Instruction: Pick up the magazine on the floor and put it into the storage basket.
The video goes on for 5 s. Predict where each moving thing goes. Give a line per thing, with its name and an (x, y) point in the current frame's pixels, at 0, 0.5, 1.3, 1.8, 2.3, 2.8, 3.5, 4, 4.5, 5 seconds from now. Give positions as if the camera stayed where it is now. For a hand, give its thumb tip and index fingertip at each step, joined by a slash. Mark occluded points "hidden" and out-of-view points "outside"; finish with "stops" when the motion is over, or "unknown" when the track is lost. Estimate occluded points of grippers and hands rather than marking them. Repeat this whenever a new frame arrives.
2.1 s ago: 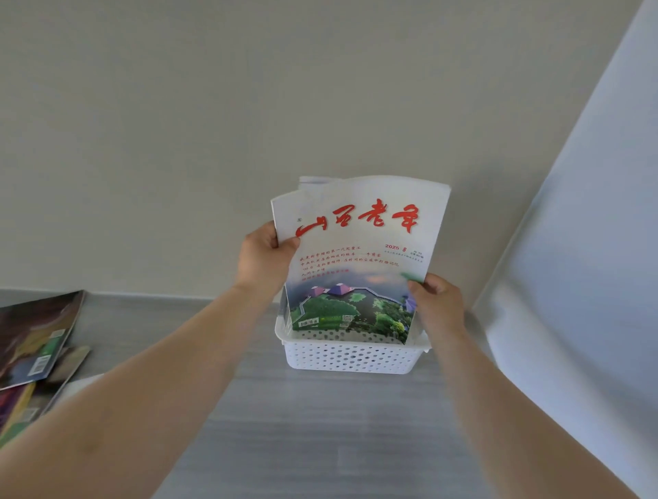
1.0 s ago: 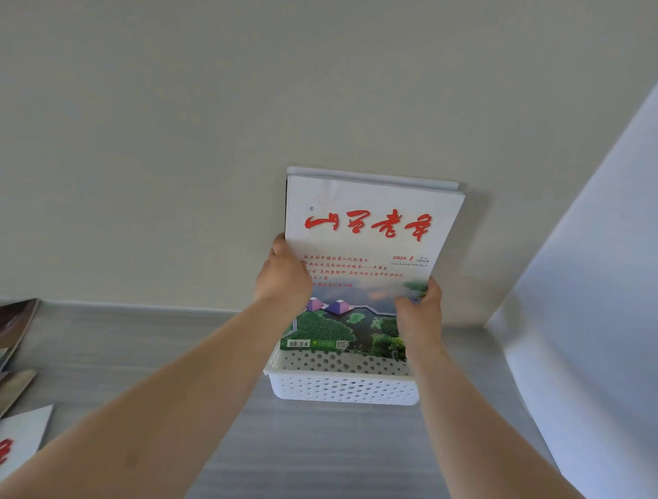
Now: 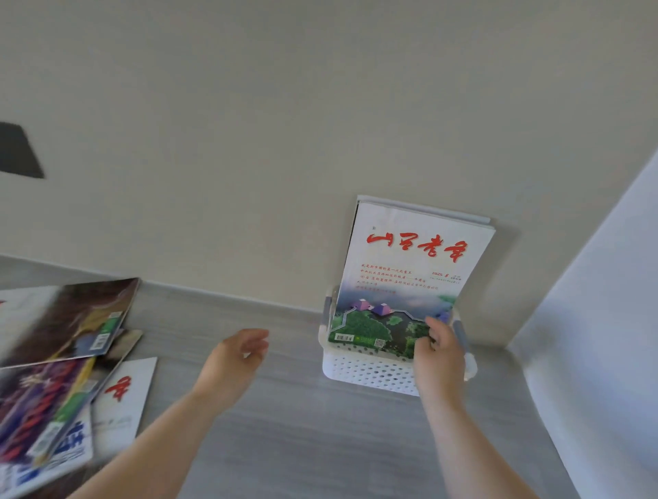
white magazine with autumn forest cover: (57, 321) (57, 321) (104, 332) (105, 338) (122, 383) (122, 387) (318, 283) (416, 280) (391, 281) (394, 289)
left hand: (259, 347)/(266, 334) outside outside outside/(1, 350) outside outside (213, 261)/(224, 244) (371, 256)/(374, 249) (349, 264)/(346, 256) (342, 262)/(326, 241)
right hand: (424, 338)/(424, 316) (166, 434)/(177, 402) outside/(45, 405) (38, 429)/(85, 380) outside (14, 488)/(45, 419) (367, 364)/(363, 362) (475, 316)/(472, 303) (447, 310)/(443, 305) (448, 321)/(473, 292)

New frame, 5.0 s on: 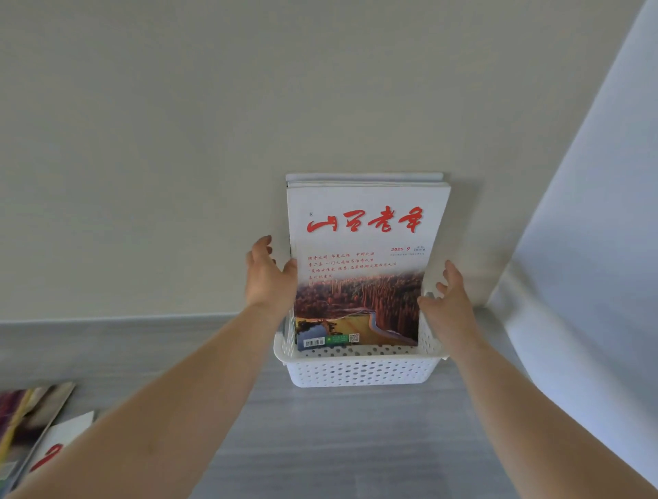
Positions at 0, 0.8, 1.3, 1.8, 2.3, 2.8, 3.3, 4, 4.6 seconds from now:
white magazine with autumn forest cover: (362, 268) (378, 265) (378, 265) (378, 265) (378, 265) (378, 265) (378, 265) hidden hidden
white magazine with purple night cover: (12, 417) (12, 417) (12, 417) outside (15, 458) outside (36, 404) (307, 254) (374, 249)
left hand: (289, 255)/(267, 233) outside/(15, 487) outside outside outside outside outside (142, 283)/(153, 262) (289, 247)/(286, 242)
right hand: (419, 296)/(441, 258) (342, 436)/(337, 403) outside outside outside outside outside/(24, 378) (331, 282)/(327, 273) (411, 251)/(415, 248)

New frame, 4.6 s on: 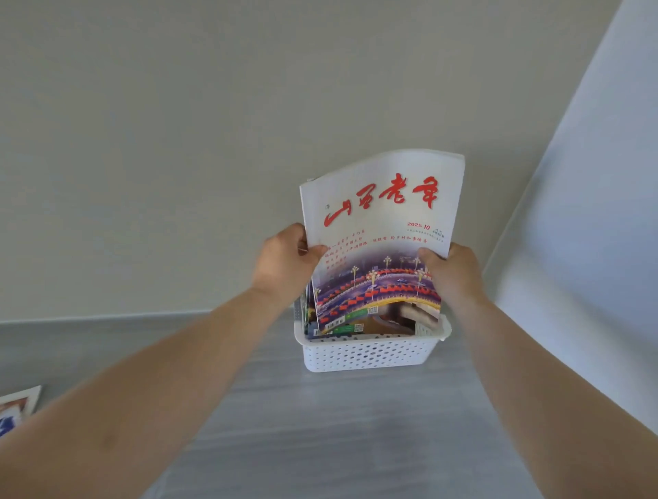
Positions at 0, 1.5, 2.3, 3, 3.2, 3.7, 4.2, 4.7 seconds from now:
white magazine with purple night cover: (378, 247) (375, 262) (391, 259) stops
NBA basketball magazine: (8, 422) (8, 422) (8, 422) outside outside outside outside (242, 297)
left hand: (318, 241)/(313, 238) (312, 273)/(298, 255) outside outside outside outside outside (85, 328)/(92, 317)
right hand: (418, 246)/(419, 244) (411, 282)/(423, 258) outside outside outside outside outside (290, 370)/(280, 372)

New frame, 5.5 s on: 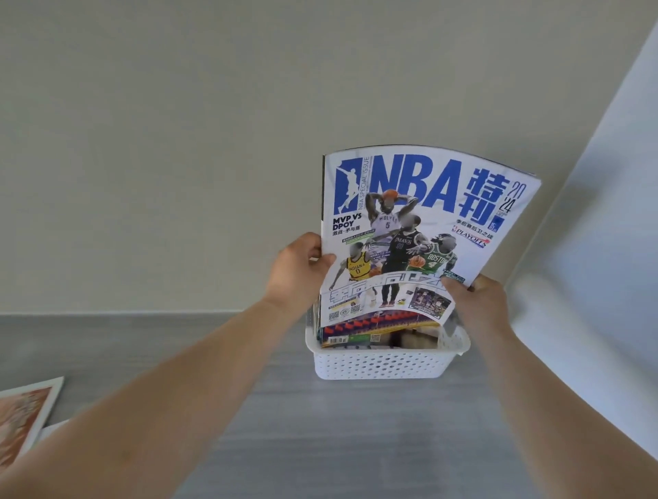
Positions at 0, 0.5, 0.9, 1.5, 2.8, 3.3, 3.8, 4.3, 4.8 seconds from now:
NBA basketball magazine: (406, 242) (385, 278) (386, 280) (383, 274) (406, 267) stops
Special Focus magazine with pink field cover: (23, 417) (23, 417) (23, 417) (23, 417) (23, 417) (76, 428) (79, 420) (122, 349) (295, 313)
left hand: (329, 250)/(331, 249) (322, 284)/(326, 285) (343, 279)/(327, 246) (350, 257)/(326, 242) outside outside outside outside (50, 311)/(22, 310)
right hand: (441, 275)/(442, 276) (427, 307)/(427, 300) (433, 292)/(458, 268) (420, 284)/(430, 260) outside outside outside (14, 447)/(93, 373) (303, 399)/(299, 426)

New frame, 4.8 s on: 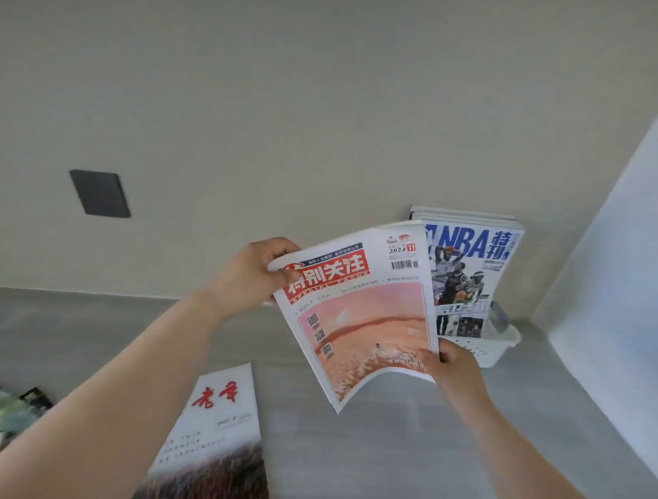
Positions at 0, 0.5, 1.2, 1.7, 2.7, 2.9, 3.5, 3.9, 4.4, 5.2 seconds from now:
Special Focus magazine with pink field cover: (362, 314) (487, 260) (463, 286) (455, 283) hidden hidden hidden hidden hidden (375, 299)
Special Focus magazine with red and blue cover: outside outside outside outside outside outside outside outside outside (123, 401)
left hand: (298, 271)/(306, 265) (441, 215)/(452, 208) (429, 255)/(425, 244) (416, 270)/(404, 246) outside outside outside outside outside (80, 335)/(50, 325)
right hand: (418, 353)/(421, 368) (518, 298)/(509, 288) (485, 310)/(488, 288) (474, 305)/(482, 285) (166, 475)/(178, 420) outside/(88, 467) outside outside/(88, 488) outside (223, 373)/(200, 370)

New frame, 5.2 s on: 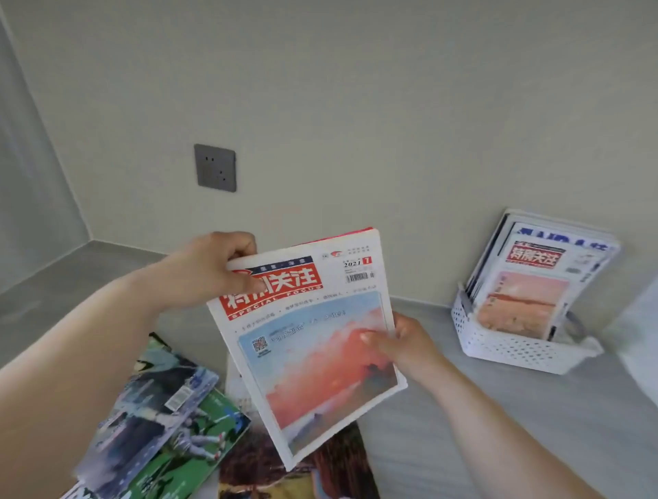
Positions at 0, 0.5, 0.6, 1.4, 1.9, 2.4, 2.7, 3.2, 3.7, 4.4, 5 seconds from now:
Special Focus magazine with red and blue cover: (308, 345) (537, 292) (561, 286) (550, 287) (539, 293) (545, 292) (545, 292) hidden hidden hidden hidden
English magazine with woman on cover: (144, 412) (144, 412) (144, 412) (144, 412) (144, 412) (144, 412) (144, 412) (144, 412) (132, 403) (138, 420) (138, 424)
left hand: (265, 287)/(250, 275) (466, 267)/(468, 260) (493, 254)/(490, 242) (506, 264)/(516, 262) (491, 277)/(493, 276) (434, 337)/(442, 333) (308, 412)/(316, 410) (134, 436)/(109, 414) (82, 395)/(17, 384) (102, 387)/(69, 357) (122, 368)/(104, 357)
right hand: (359, 337)/(352, 331) (568, 312)/(567, 307) (589, 306)/(586, 304) (566, 314)/(562, 304) (554, 307)/(570, 294) (526, 351)/(529, 330) (424, 405)/(415, 377) (250, 436)/(255, 391) (224, 436)/(239, 420) (224, 461)/(238, 434) (226, 434)/(238, 413)

